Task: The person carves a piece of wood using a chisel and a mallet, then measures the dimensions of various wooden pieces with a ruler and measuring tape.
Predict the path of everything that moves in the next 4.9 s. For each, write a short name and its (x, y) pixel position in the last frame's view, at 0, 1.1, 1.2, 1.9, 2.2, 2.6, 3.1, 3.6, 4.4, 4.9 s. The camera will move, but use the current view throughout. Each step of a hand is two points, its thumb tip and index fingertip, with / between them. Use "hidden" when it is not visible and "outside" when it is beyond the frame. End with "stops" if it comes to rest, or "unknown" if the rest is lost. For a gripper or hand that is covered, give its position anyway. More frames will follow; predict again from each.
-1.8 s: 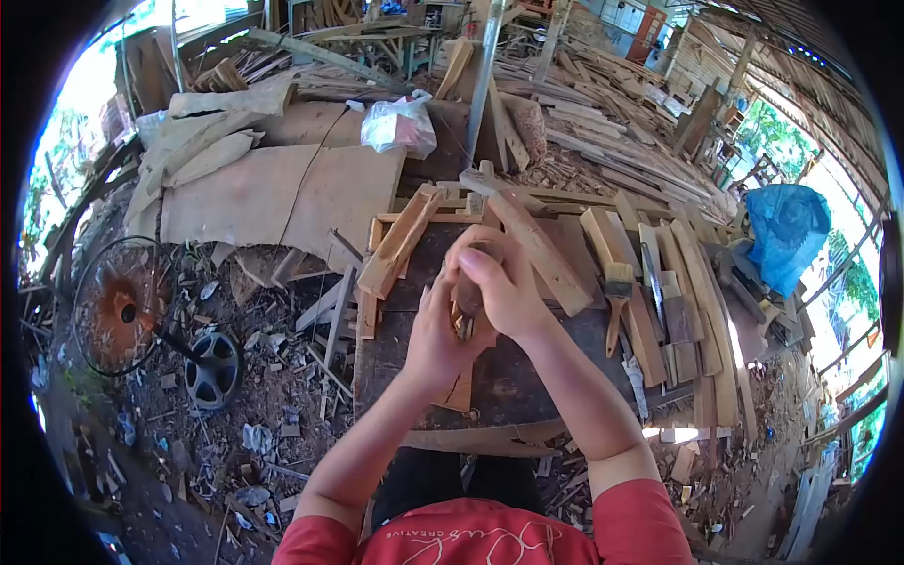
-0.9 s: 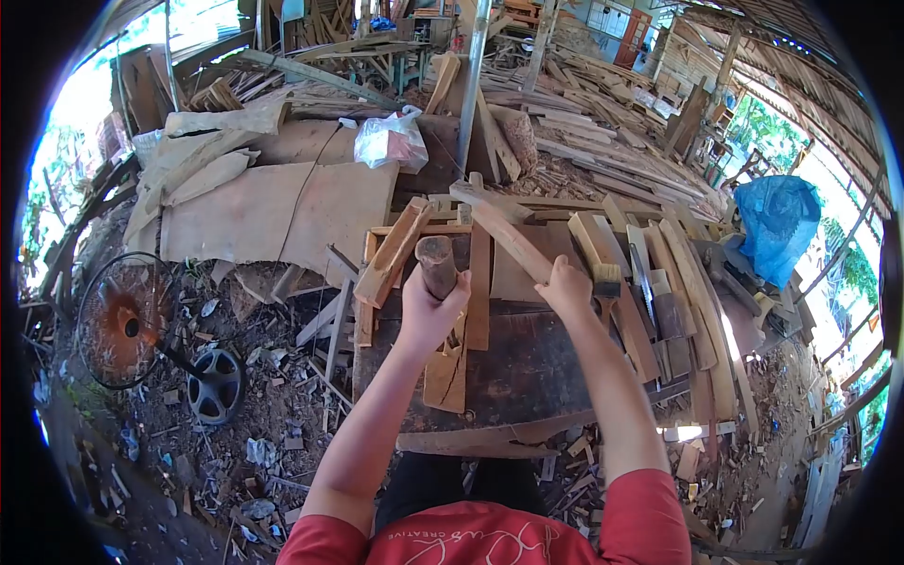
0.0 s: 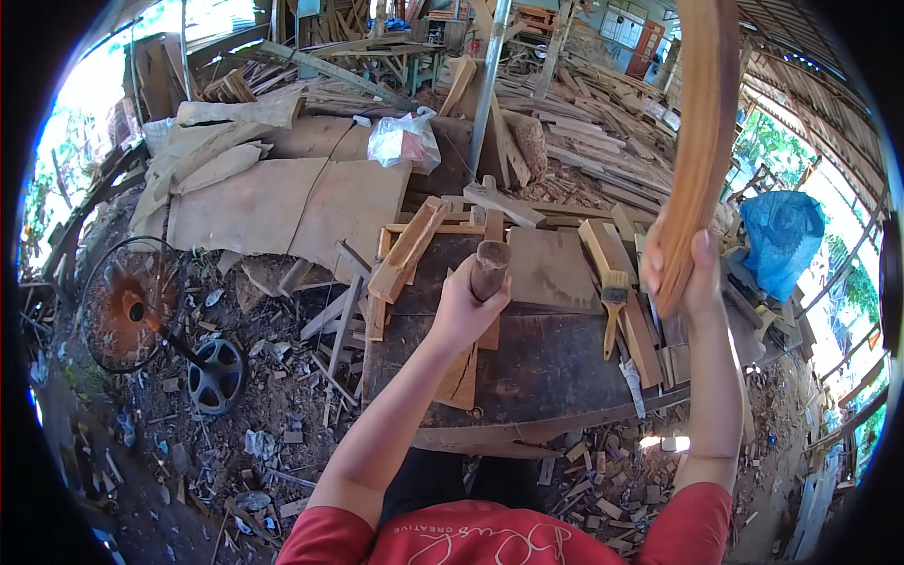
wooden-handled chisel: (484, 282) (504, 285) (505, 285) (509, 282) (514, 291) (529, 293) (538, 324) (544, 311) (499, 303) (483, 293)
long wooden club mallet: (703, 141) (587, 186) (589, 196) (542, 251) stops
wood block carved with a K: (459, 360) (459, 360) (459, 360) (459, 360) (459, 360) (457, 335) (454, 332) (451, 333) (449, 336) (457, 338)
left hand: (506, 283)/(495, 274) (521, 286)/(511, 277) (523, 289)/(513, 278) (527, 287)/(512, 276) (529, 307)/(515, 272) (481, 361)/(430, 312) (477, 360)/(432, 313) (476, 359)/(432, 315) (482, 360)/(429, 325) (484, 356)/(435, 311)
right hand: (701, 248)/(646, 226) (617, 283)/(623, 258) (607, 275)/(619, 256) (564, 230)/(549, 221) (523, 234)/(527, 245) (578, 239)/(569, 254) (603, 289)/(591, 302) (624, 264)/(612, 280) (520, 255)/(534, 248) (472, 250)/(496, 241)

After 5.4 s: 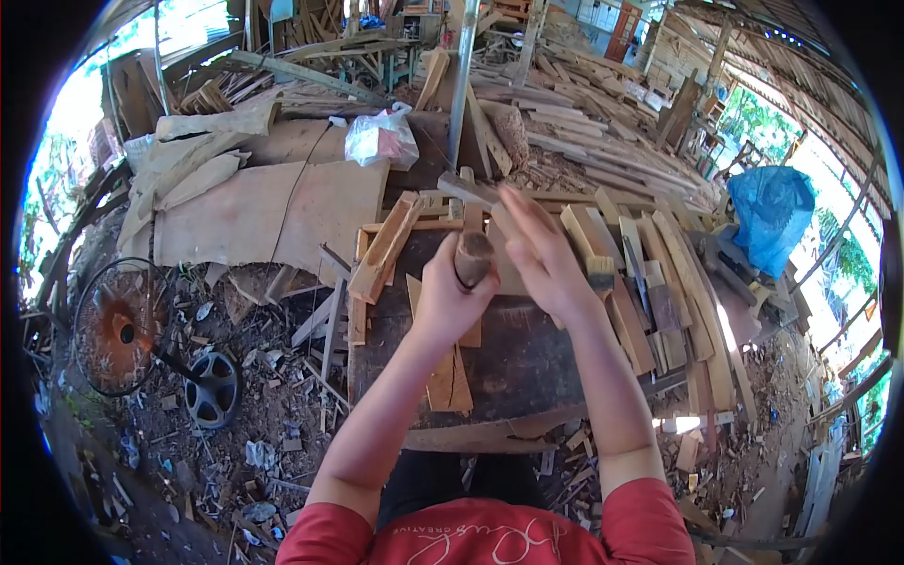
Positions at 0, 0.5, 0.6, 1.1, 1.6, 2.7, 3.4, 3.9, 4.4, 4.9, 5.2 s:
wooden-handled chisel: (470, 268) (469, 260) (471, 262) (486, 269) (483, 278) (496, 294) (496, 299) (492, 307) (461, 321) (471, 340) (489, 375)
long wooden club mallet: (514, 243) (531, 265) (533, 282) (638, 141) (518, 248) (556, 248) (576, 244) (546, 250) stops
wood block carved with a K: (444, 356) (444, 356) (444, 356) (444, 356) (444, 356) (444, 356) (444, 356) (444, 356) (424, 346) stops
left hand: (497, 272)/(479, 253) (490, 264)/(476, 249) (489, 265)/(476, 246) (504, 272)/(485, 259) (504, 276)/(487, 261) (512, 301)/(497, 282) (514, 309)/(496, 287) (511, 312)/(496, 290) (437, 297)/(438, 272) (429, 277)/(430, 270) (428, 277)/(430, 273)
right hand: (495, 253)/(509, 199) (545, 316)/(568, 280) (553, 336)/(573, 304) (597, 281)/(619, 230) (611, 313)/(613, 250) (624, 336)/(625, 276) (585, 291)/(606, 270) (535, 252)/(520, 220) (471, 292)/(480, 296) (528, 359)/(526, 355) (546, 415)/(540, 401)

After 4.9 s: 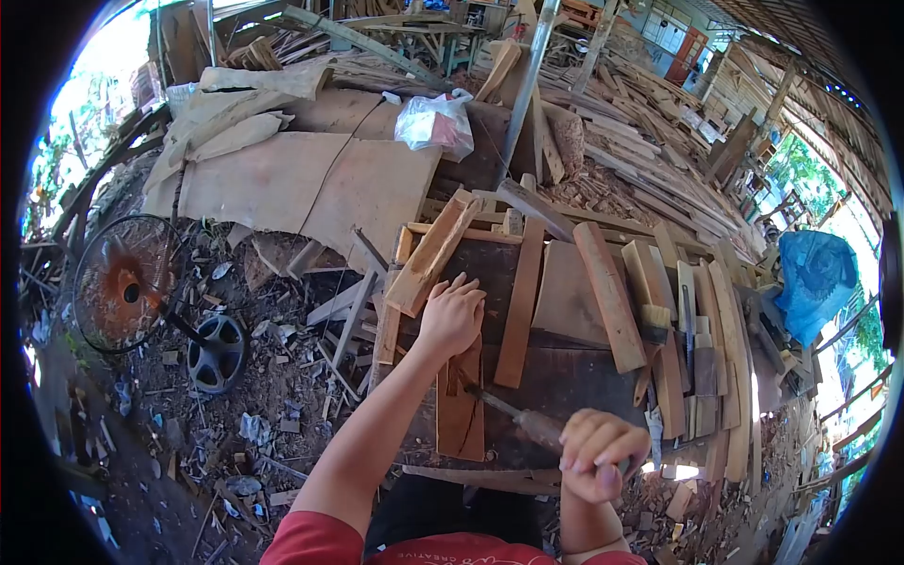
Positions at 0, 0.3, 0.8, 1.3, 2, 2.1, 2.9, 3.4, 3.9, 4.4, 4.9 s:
wooden-handled chisel: (544, 429) (545, 454) (586, 428) (598, 396) (509, 374) (518, 369) (542, 370) (543, 359) (562, 354) (548, 362) (570, 376)
long wooden club mallet: (610, 294) (610, 294) (610, 294) (610, 294) (610, 294) (610, 294) (610, 294) (611, 306) (688, 247) (616, 316) (605, 315)
wood block carved with a K: (459, 387) (460, 388) (460, 390) (480, 387) (482, 387) (480, 388) (486, 400) stops
left hand: (480, 303)/(481, 294) (479, 303)/(480, 296) (478, 304)/(478, 303) (481, 304)/(477, 308) (484, 306)/(484, 307) (486, 309)/(487, 304) (574, 378)/(559, 368) (576, 366)/(561, 354) (585, 361)/(573, 347) (579, 369)/(571, 349) (592, 391)/(576, 369)
right hand: (609, 467)/(603, 456) (598, 510)/(593, 490) (657, 433)/(637, 428) (708, 395)/(686, 376) (518, 332)/(516, 351) (510, 323)/(506, 342) (593, 322)/(625, 302) (610, 359)/(640, 349) (678, 397)/(705, 342) (670, 452)/(703, 386) (603, 356)/(632, 348)

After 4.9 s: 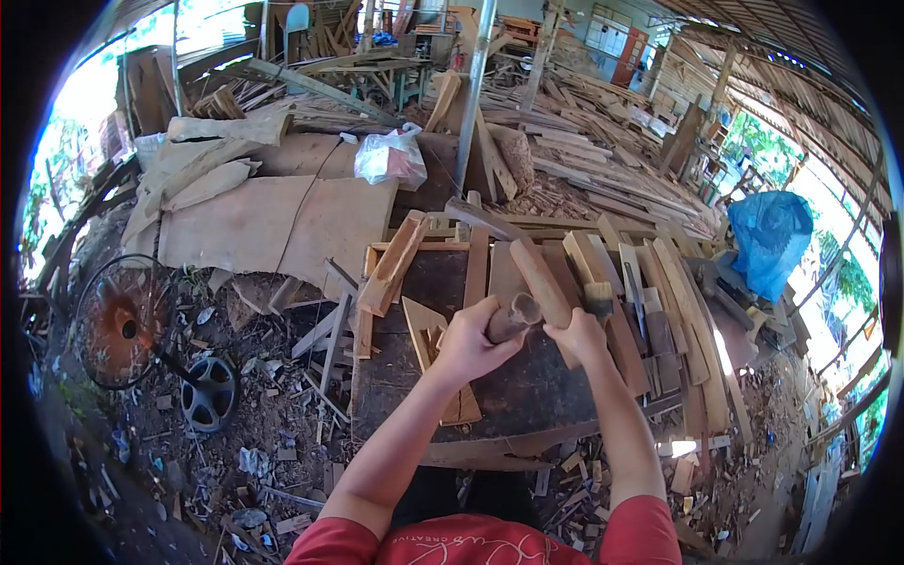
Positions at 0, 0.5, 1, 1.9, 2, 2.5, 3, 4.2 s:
wooden-handled chisel: (501, 325) (510, 337) (511, 349) (627, 388) (635, 390) (697, 358) (697, 321) (694, 335)
wood block carved with a K: (438, 359) (438, 359) (434, 353) (431, 324) (428, 304) (428, 277) stops
left hand: (521, 334)/(505, 319) (528, 352)/(516, 321) (481, 394)/(411, 356) (441, 363)/(408, 316) (439, 342)/(410, 294) (430, 317)/(415, 268) (432, 316)/(419, 268) (564, 386)/(555, 355)
right hand: (548, 326)/(576, 318) (529, 355)/(530, 290) (566, 318)/(564, 325) (672, 402)/(657, 393) (675, 404)/(662, 396) (701, 371)/(708, 367) (695, 332)/(706, 318) (568, 345)/(582, 335)

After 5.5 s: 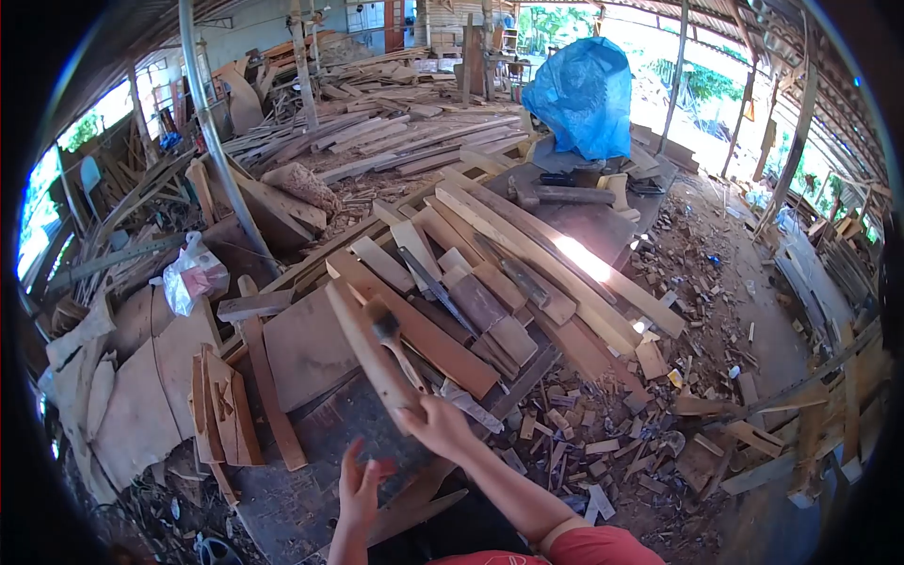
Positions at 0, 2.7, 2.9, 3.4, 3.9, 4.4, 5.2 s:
long wooden club mallet: (373, 353) (333, 350) stops
metal square ruler: (434, 285) hidden (431, 312) (520, 291) (436, 322) (379, 312) (399, 337)
thin reddish wooden slat: (271, 394) (271, 394) (271, 394) (271, 394) (267, 386) (267, 455) (270, 438)

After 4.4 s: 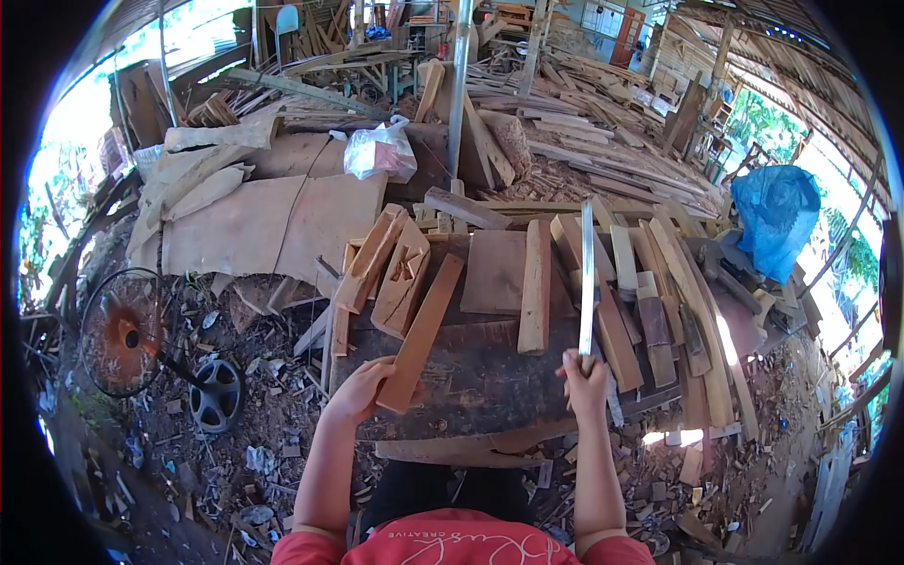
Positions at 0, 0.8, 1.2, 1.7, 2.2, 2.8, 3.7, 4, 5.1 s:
wood block carved with a K: (401, 280) (401, 280) (401, 280) (401, 280) (401, 280) (401, 280) (418, 279) (420, 279) (400, 288)
metal square ruler: (586, 282) (593, 309) (690, 327) (721, 353) (710, 353) (669, 315) (565, 273) (581, 281) (586, 280)
thin reddish wooden slat: (422, 333) (431, 321) (448, 276) (455, 281) (454, 283) stops
left hand: (393, 364)/(413, 360) (417, 366)/(424, 374) (437, 334)/(427, 323) (455, 349)/(446, 329) (454, 348)/(452, 333) (431, 317)/(406, 284) (426, 325)/(404, 293) (423, 323)/(394, 289) (411, 337)/(389, 300)
right hand: (568, 356)/(567, 360) (575, 393)/(571, 393) (648, 402)/(646, 399) (674, 417)/(683, 421) (669, 412)/(675, 417) (630, 390)/(633, 393) (550, 359)/(553, 362) (563, 367)/(566, 370) (603, 300)/(620, 306)

